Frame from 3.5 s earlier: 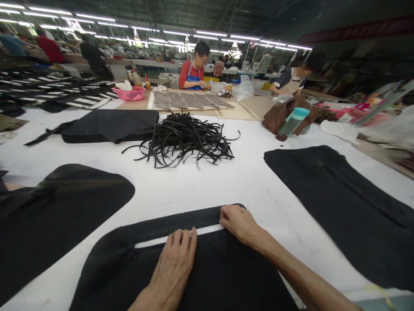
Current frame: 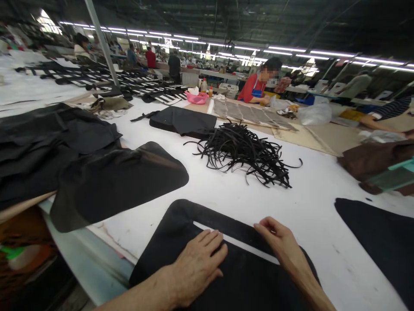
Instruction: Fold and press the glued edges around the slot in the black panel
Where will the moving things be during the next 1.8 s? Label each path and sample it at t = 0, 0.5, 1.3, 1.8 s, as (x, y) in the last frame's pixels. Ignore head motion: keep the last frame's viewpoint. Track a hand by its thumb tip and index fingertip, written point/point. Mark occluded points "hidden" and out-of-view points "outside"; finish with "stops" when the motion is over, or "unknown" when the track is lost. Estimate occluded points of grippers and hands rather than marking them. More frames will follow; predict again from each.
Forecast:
left hand: (222, 274)/(228, 249) (199, 266)/(202, 242) (201, 271)/(203, 249) (201, 275)/(203, 251)
right hand: (258, 224)/(264, 235) (208, 225)/(207, 229) (197, 222)/(199, 221) (196, 219)/(199, 219)

